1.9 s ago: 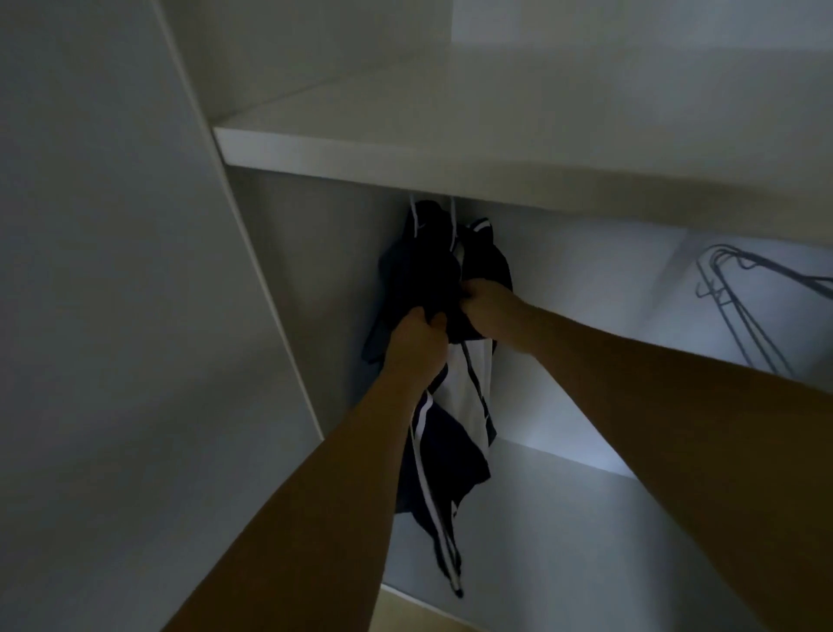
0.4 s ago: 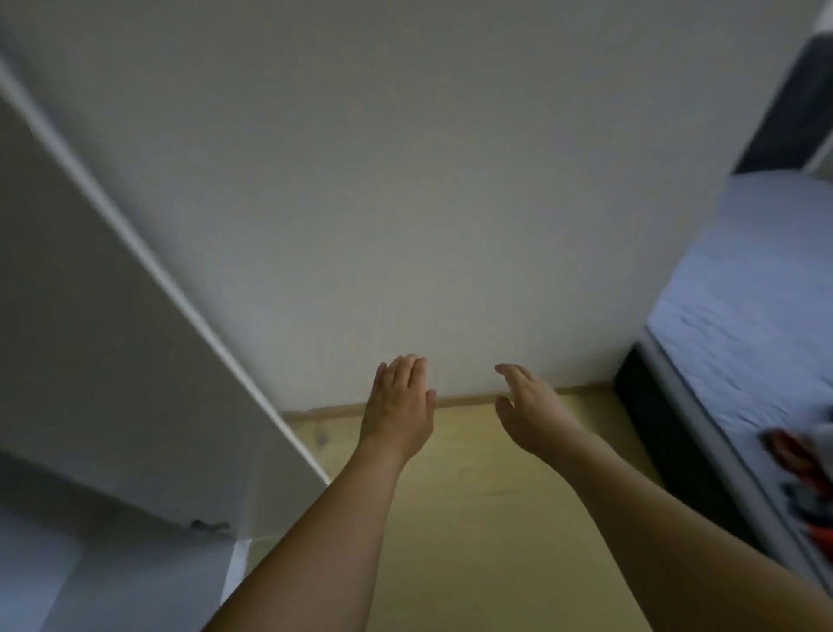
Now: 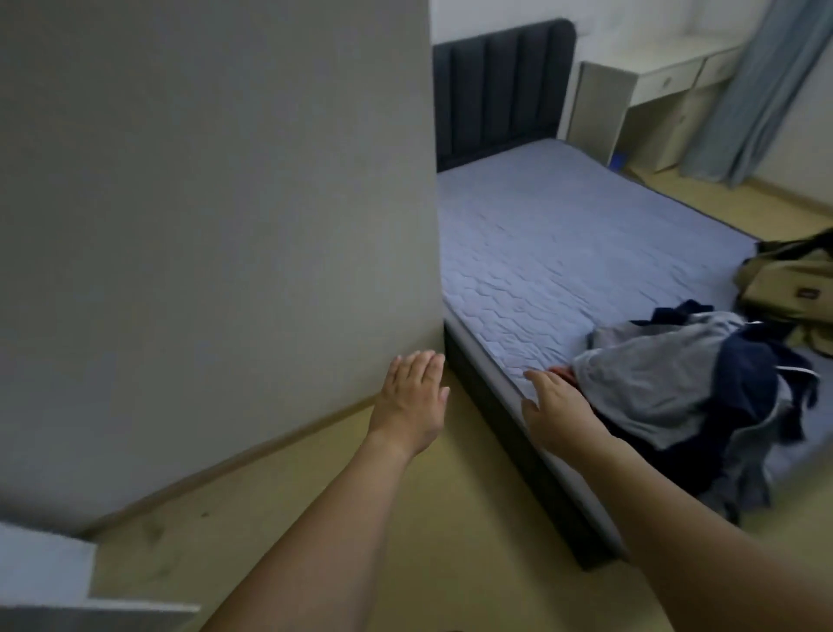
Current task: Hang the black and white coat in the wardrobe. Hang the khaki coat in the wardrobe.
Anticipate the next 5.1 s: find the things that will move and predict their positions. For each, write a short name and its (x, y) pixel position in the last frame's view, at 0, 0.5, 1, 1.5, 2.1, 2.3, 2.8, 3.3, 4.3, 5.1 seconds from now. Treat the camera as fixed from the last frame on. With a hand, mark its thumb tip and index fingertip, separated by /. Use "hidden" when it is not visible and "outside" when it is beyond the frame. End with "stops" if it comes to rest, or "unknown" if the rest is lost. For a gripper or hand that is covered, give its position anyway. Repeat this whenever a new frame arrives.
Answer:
khaki coat with black sleeves: (794, 289) (794, 289) (794, 289) (794, 289) (825, 297) outside outside outside outside outside
left hand: (445, 385)/(437, 349) (704, 321)/(689, 296) outside outside outside outside outside outside unknown
right hand: (522, 399)/(524, 369) (780, 342)/(774, 322) outside outside outside outside outside outside outside outside

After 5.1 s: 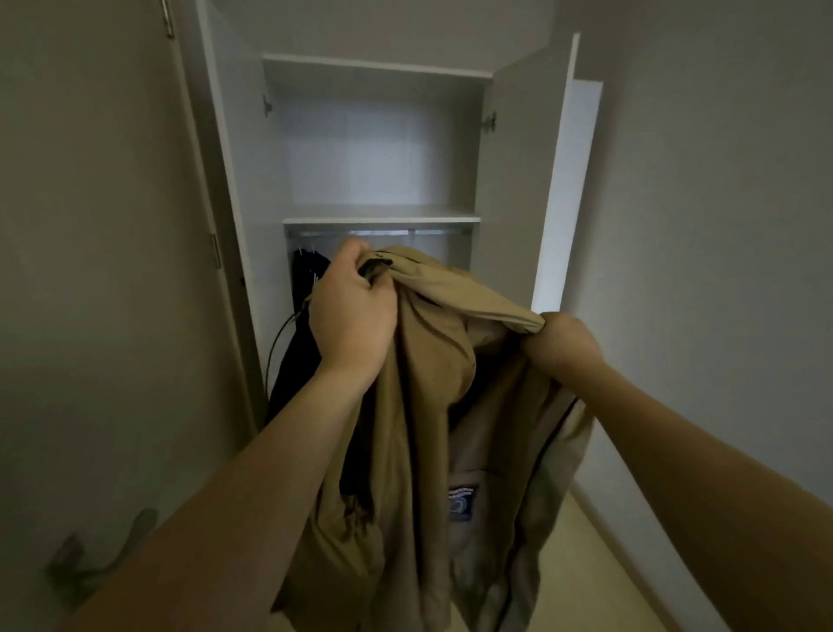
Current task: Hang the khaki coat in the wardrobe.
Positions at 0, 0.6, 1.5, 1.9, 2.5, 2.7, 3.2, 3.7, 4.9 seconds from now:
khaki coat with black sleeves: (423, 437) (433, 307) (420, 254) (425, 251) (430, 265) (425, 271) (407, 275) (411, 280) (413, 283)
white hanger: hidden hidden hidden (411, 265) (396, 257) (382, 261) (360, 259) hidden (401, 259)
left hand: (373, 270)/(381, 268) (396, 281)/(393, 283) (418, 270)/(414, 276) (421, 272)/(422, 275) (395, 266)/(395, 269) (378, 270)/(378, 274) (354, 272)/(360, 273) (358, 274)/(356, 279) (372, 264)/(377, 270)
right hand: (529, 334)/(530, 344) (454, 236)/(445, 241) (452, 233)/(448, 232) (454, 240)/(452, 241) (455, 250)/(454, 253) (448, 253)/(447, 258) (439, 248)/(436, 254) (434, 252)/(434, 258) (429, 246)/(429, 250)

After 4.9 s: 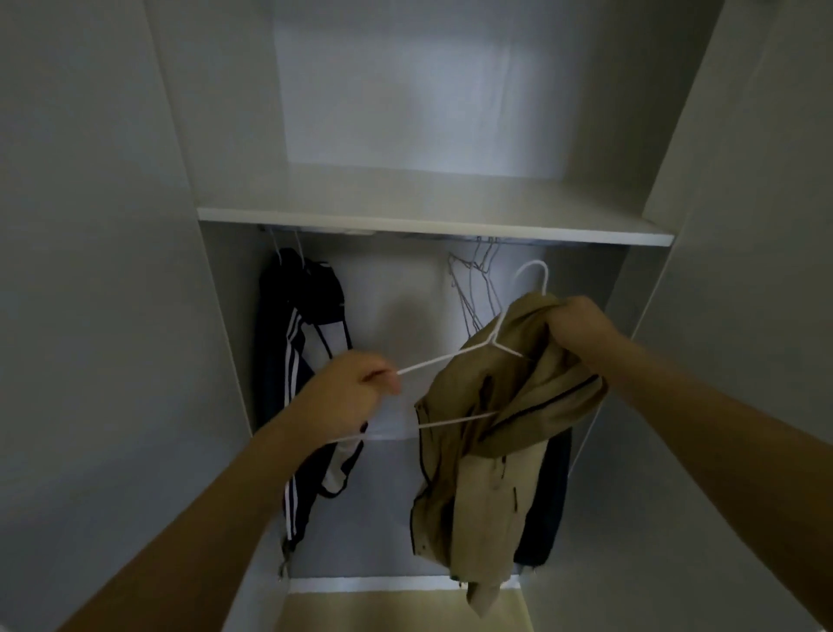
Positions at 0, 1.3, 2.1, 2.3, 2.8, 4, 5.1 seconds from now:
khaki coat with black sleeves: (495, 443) (550, 452) (484, 411) (499, 408) (522, 407) (502, 384) (529, 372)
white hanger: (469, 371) (510, 286) (518, 319) (527, 313) (564, 260) (624, 146) (705, 140)
left hand: (384, 378)/(394, 399) (461, 449)/(462, 454) (387, 261)/(378, 270) (392, 256)/(375, 272) (505, 234)/(507, 245) (491, 427)/(467, 393) (481, 425)/(498, 439)
right hand: (546, 313)/(544, 325) (600, 262)/(589, 275) (590, 268)/(580, 303) (580, 268)/(585, 302) (575, 249)/(569, 283) (548, 234)/(561, 203) (590, 225)/(592, 212)

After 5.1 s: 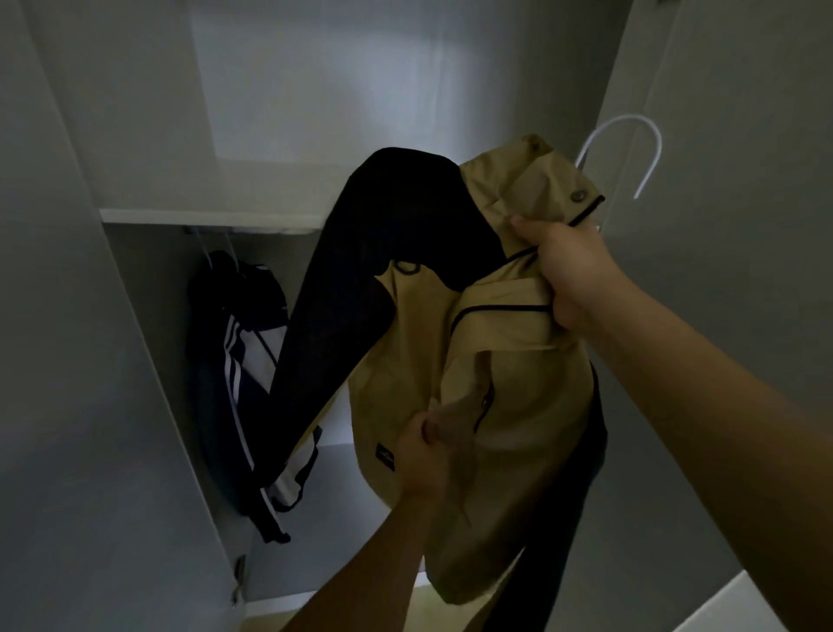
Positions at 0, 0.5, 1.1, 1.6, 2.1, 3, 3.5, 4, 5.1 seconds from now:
khaki coat with black sleeves: (469, 365) (498, 392) (518, 430) (509, 479) (521, 458) (503, 493) (460, 500) (489, 505) (512, 514)
white hanger: (612, 133) (702, 195) (724, 249) (634, 327) hidden hidden hidden hidden hidden
left hand: (427, 422)/(444, 434) (365, 369)/(380, 371) (432, 249)/(435, 276) (476, 310)/(492, 312) (485, 307)/(484, 323) (486, 316)/(491, 321) (381, 399)/(379, 402) (425, 444)/(392, 396) (445, 475)/(437, 479)
right hand: (515, 217)/(517, 204) (586, 244)/(630, 237) (647, 291)/(670, 289) (611, 359)/(632, 317) (585, 358)/(560, 355) (502, 379)/(534, 400) (525, 373)/(534, 396) (542, 380)/(551, 406) (544, 420)/(572, 450)

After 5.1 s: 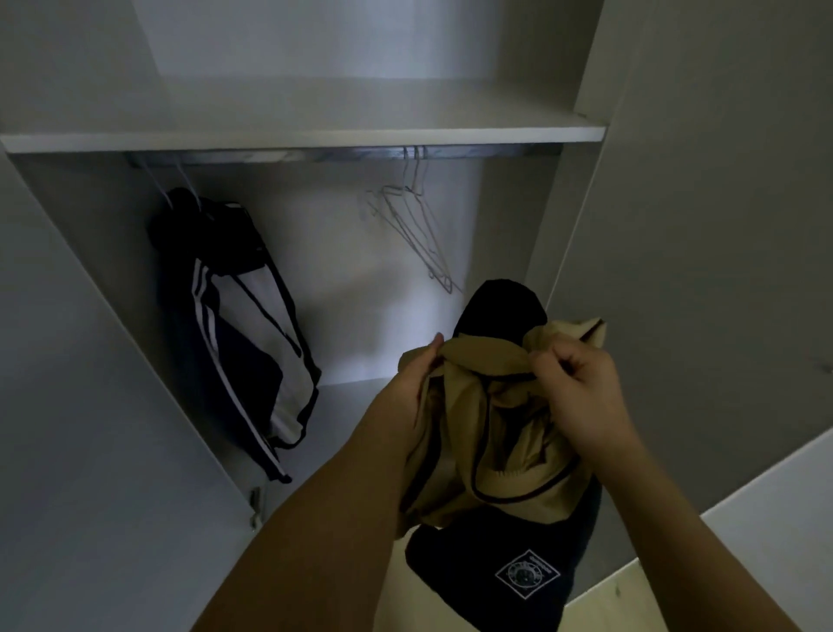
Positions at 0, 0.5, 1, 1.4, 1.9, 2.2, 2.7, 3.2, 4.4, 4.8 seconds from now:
khaki coat with black sleeves: (501, 450) (475, 453) (466, 451) (467, 463) (472, 455) (495, 444) (508, 477) (498, 490) (496, 539) (494, 567)
white hanger: hidden hidden (554, 410) (541, 395) (550, 391) (565, 389) (557, 422) (548, 456) (532, 471) (544, 507)
left hand: (435, 412)/(428, 416) (404, 337)/(407, 327) (409, 355)/(436, 306) (424, 369)/(458, 360) (383, 348)/(391, 342) (406, 244)/(411, 240) (504, 299)/(515, 301) (433, 277)/(455, 268) (473, 365)/(482, 362) (475, 417)/(477, 401)
right hand: (533, 354)/(562, 386) (576, 358)/(578, 329) (543, 344)/(546, 312) (546, 322)/(520, 347) (548, 320)/(524, 342) (557, 306)/(567, 350) (484, 355)/(517, 389) (495, 388)/(523, 418) (498, 390)/(492, 419) (490, 421)/(492, 452)

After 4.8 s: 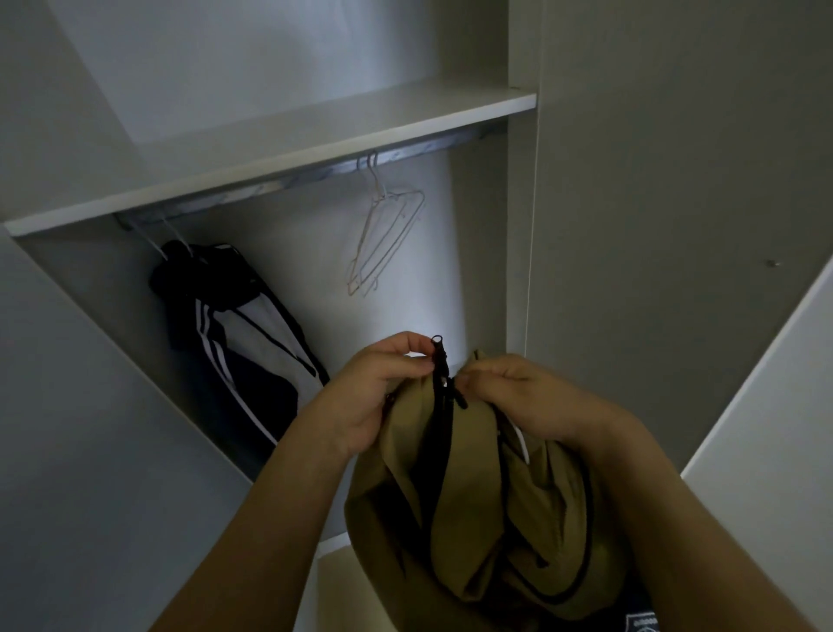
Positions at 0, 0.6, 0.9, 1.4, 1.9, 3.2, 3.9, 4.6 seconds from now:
khaki coat with black sleeves: (482, 502) (485, 506) (493, 506) (495, 509) (498, 512) (501, 522) (506, 519) (506, 493)
white hanger: (522, 443) (530, 447) (538, 445) (537, 440) (538, 442) (540, 444) (541, 442) (536, 428)
left hand: (442, 373)/(443, 360) (451, 393)/(453, 351) (449, 385)/(456, 367) (464, 373)/(468, 368) (460, 369)/(463, 370) (465, 387)/(473, 388) (459, 379)/(471, 380) (454, 378)/(446, 341)
right hand: (457, 375)/(471, 406) (463, 377)/(469, 412) (476, 375)/(487, 409) (473, 386)/(483, 414) (471, 389)/(483, 419) (484, 393)/(475, 411) (487, 388)/(480, 409) (483, 360)/(476, 389)

